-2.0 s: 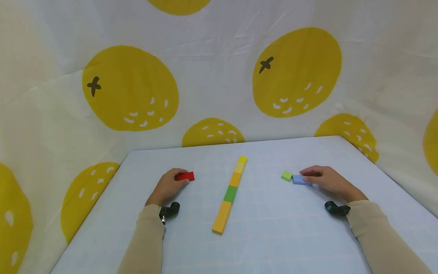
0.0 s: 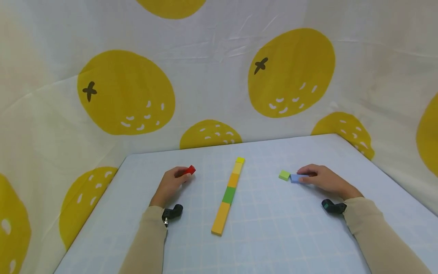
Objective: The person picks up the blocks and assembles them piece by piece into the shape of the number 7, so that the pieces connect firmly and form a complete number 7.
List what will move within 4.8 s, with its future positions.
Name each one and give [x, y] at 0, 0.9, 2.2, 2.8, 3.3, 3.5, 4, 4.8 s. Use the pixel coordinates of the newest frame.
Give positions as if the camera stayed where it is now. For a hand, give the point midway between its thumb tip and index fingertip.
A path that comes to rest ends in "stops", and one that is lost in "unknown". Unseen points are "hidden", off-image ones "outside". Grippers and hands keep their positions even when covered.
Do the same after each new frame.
red rectangular block: [189, 170] [196, 169] [203, 168] [209, 168] [215, 163] [217, 162] [223, 157] [230, 151]
left hand: [188, 173] [195, 171] [202, 171] [208, 171] [214, 167] [217, 165] [222, 159] [228, 153]

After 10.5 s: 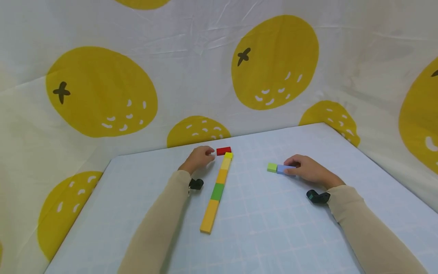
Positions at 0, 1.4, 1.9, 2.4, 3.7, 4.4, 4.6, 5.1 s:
light blue rectangular block: [285, 170] [286, 169] [287, 169] [286, 169] [284, 156] [271, 164] [271, 164] [266, 168]
left hand: [214, 156] [194, 171] [192, 174] [192, 175] [191, 180] stops
right hand: [285, 169] [285, 170] [284, 169] [285, 169] [285, 153] [271, 159] [271, 160] [266, 164]

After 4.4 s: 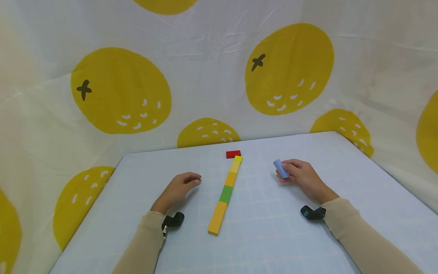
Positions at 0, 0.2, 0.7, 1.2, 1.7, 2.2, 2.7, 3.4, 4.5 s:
light blue rectangular block: [281, 169] [281, 170] [275, 173] [274, 168] [262, 165] [257, 157] [252, 154] [242, 146] [224, 144]
right hand: [282, 165] [281, 165] [276, 169] [274, 165] [262, 162] [258, 153] [253, 151] [242, 144] [225, 146]

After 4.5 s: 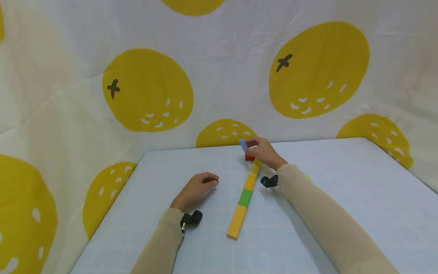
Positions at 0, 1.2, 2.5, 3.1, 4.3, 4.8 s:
light blue rectangular block: [244, 146] [239, 147] [237, 155] stops
right hand: [245, 148] [240, 148] [238, 155] [238, 155] [242, 153] [253, 150]

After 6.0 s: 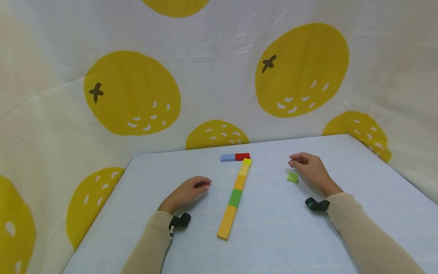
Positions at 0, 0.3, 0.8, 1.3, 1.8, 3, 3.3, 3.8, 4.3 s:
small light green block: [293, 177] [293, 177] [292, 178] [293, 177] [293, 178] [293, 177] [289, 174] [284, 174] [276, 173]
left hand: [209, 187] [209, 188] [208, 186] [202, 185] [202, 186] [199, 189] stops
right hand: [292, 160] [295, 168] [294, 177] [293, 177] [294, 178] [293, 177] [289, 174] [284, 174] [278, 174]

